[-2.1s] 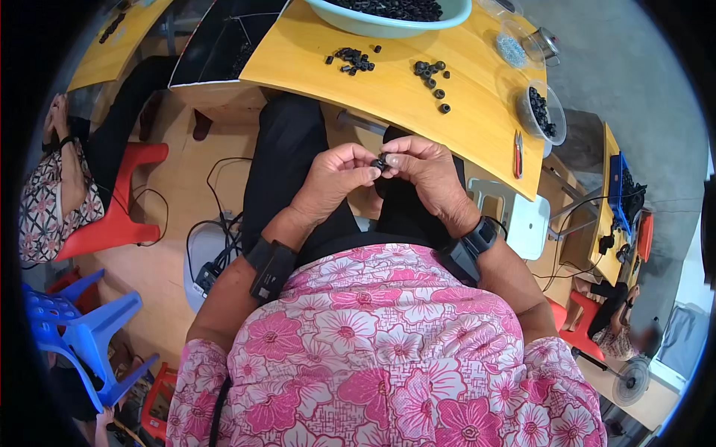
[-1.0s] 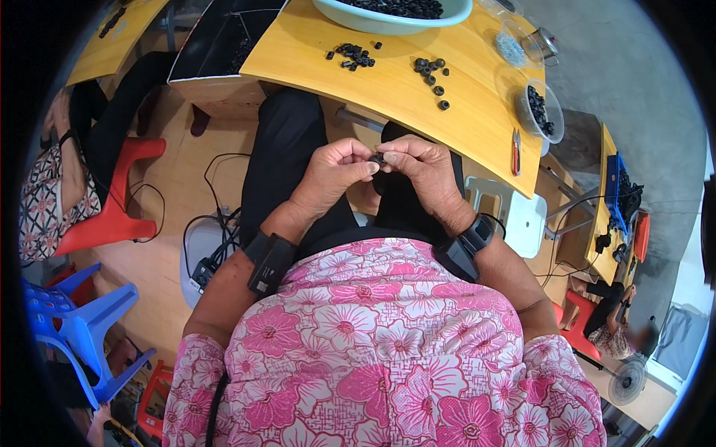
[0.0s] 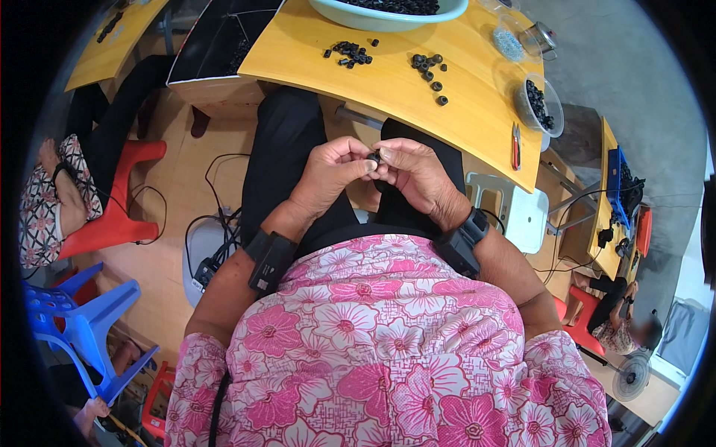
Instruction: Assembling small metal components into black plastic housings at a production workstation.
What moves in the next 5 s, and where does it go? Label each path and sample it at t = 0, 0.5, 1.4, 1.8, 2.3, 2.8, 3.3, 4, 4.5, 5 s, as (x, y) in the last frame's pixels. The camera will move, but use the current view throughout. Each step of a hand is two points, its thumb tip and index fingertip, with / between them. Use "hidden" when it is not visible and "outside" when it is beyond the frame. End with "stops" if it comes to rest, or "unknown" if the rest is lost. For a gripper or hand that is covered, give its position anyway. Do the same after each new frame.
black plastic housing assembly: (375, 159) (375, 162) (373, 160) (375, 156) (373, 159) (374, 159) (373, 157) (552, 110) hidden hidden
left hand: (371, 163)/(372, 159) (373, 169)/(373, 159) (372, 167)/(370, 159) (379, 169)/(382, 140) (380, 173)/(381, 148) (380, 170)/(382, 146) (380, 166)/(382, 148) (365, 158)/(372, 145) (364, 158)/(371, 146) (361, 160)/(367, 150)
right hand: (388, 149)/(376, 147) (387, 153)/(379, 161) (383, 153)/(379, 167) (379, 164)/(371, 160) (378, 169)/(373, 158) (380, 164)/(373, 158) (377, 162)/(369, 156) (548, 108)/(553, 112) (530, 97)/(530, 95) (543, 65)/(541, 59)

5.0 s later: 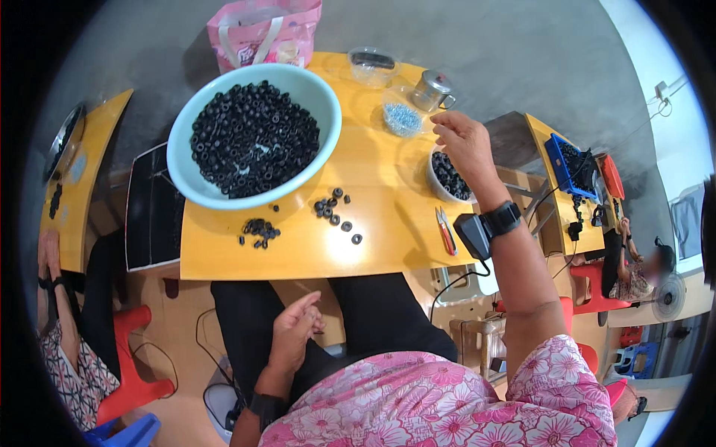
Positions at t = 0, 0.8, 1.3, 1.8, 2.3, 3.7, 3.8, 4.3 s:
bunch of small metal springs: hidden hidden hidden (398, 114) (400, 113) (397, 142) (396, 147) (376, 176)
right hand: (441, 128)/(438, 121) (402, 121)/(394, 107) (401, 124)/(397, 111) (398, 125)/(394, 114) (401, 122)/(395, 111) (395, 149)/(392, 141) (394, 155)/(390, 147) (384, 181)/(376, 169)

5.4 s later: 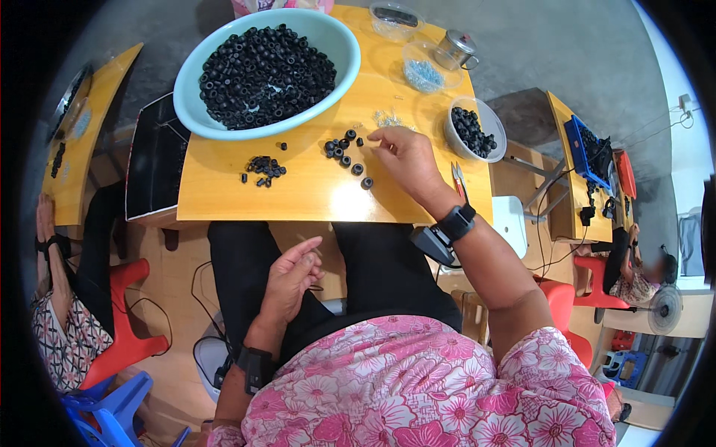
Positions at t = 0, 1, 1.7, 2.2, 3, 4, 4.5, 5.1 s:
round black plastic housing: (367, 183) (367, 183) (367, 183) (367, 183) (367, 183) (364, 188) (352, 198) (315, 256)
small metal spring: hidden hidden hidden hidden (372, 174) (372, 177) (363, 184) (326, 252)
left hand: (310, 256)/(318, 241) (311, 258)/(318, 242) (311, 258)/(318, 243) (311, 258)/(318, 242) (317, 265)/(324, 247) (356, 200)/(363, 178) (349, 210)/(349, 195) (317, 262)/(311, 250)
right hand: (379, 151)/(373, 140) (364, 124)/(363, 123) (404, 95)/(402, 91) (404, 96)/(404, 93) (378, 177)/(374, 173) (374, 182)/(370, 175) (374, 190)/(369, 183) (334, 252)/(329, 245)

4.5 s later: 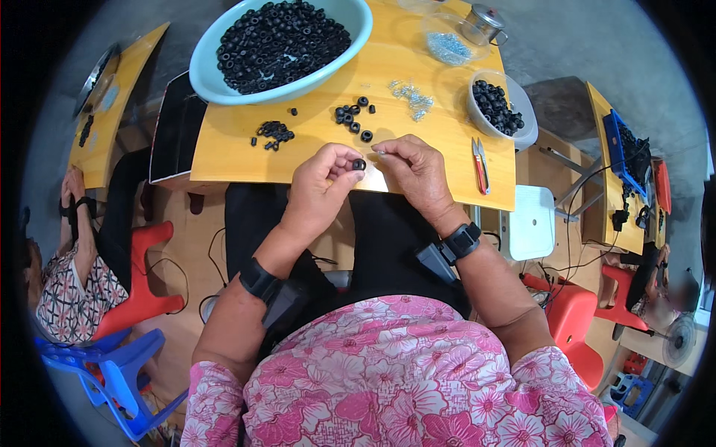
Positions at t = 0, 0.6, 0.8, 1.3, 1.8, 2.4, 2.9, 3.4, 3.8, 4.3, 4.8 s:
round black plastic housing: (358, 164) (316, 221) (313, 221) (308, 217) hidden hidden (308, 211) (311, 211) (313, 212) (315, 214) (317, 217)
small metal spring: (375, 152) (326, 217) (318, 218) (317, 219) hidden hidden (313, 218) (318, 214) (311, 202) hidden hidden
left hand: (356, 177)/(357, 162) (319, 227)/(314, 215) (317, 225)/(311, 213) (312, 221)/(304, 208) (303, 214)/(302, 206) (305, 209)/(304, 201) (306, 214)/(301, 202) (310, 214)/(305, 202) (313, 214)/(308, 202) (309, 219)/(304, 206) (317, 221)/(311, 208)
right hand: (386, 159)/(381, 152) (335, 218)/(329, 211) (328, 221)/(321, 215) (322, 221)/(322, 214) (320, 224)/(317, 217) (318, 223)/(309, 214) (321, 217)/(307, 203) (321, 208)/(315, 202) (322, 205)/(316, 202) (322, 221)/(310, 216) (397, 151)/(396, 144)

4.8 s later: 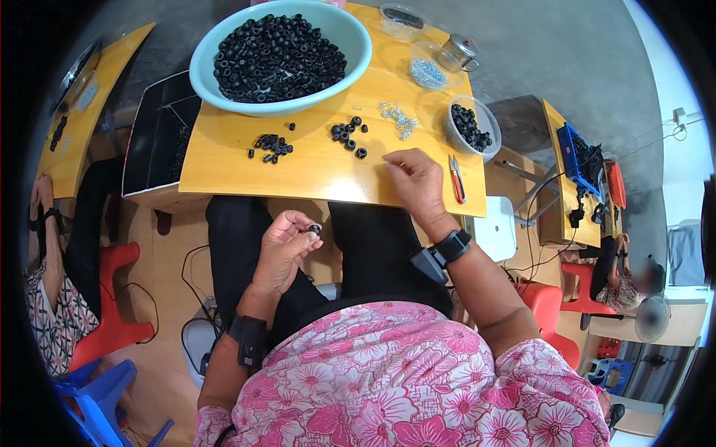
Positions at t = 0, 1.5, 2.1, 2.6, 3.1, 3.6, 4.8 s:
round black plastic housing: (314, 230) (322, 224) (321, 243) stops
small black plastic insert: (364, 129) (368, 153) (331, 247) (327, 247) (324, 247) (324, 246) hidden
left hand: (312, 235)/(306, 222) (317, 229)/(317, 220) (315, 247)/(315, 237) (315, 246)/(314, 235) (319, 248)/(316, 235) stops
right hand: (385, 168)/(384, 162) (377, 163)/(374, 154) (341, 239)/(331, 230) unknown

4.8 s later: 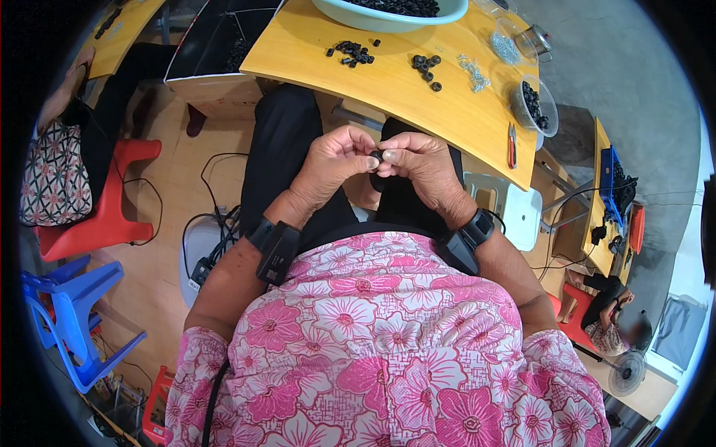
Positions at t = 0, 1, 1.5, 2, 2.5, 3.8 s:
left hand: (373, 162)/(371, 150) (374, 168)/(372, 155) (377, 170)/(378, 155) (375, 171)/(376, 157) (383, 174)/(389, 145) (389, 172)/(393, 152)
right hand: (388, 151)/(381, 150) (392, 154)/(379, 164) (395, 158)/(383, 167) (393, 161)/(379, 169) (387, 163)/(379, 160) (384, 168)/(381, 163)

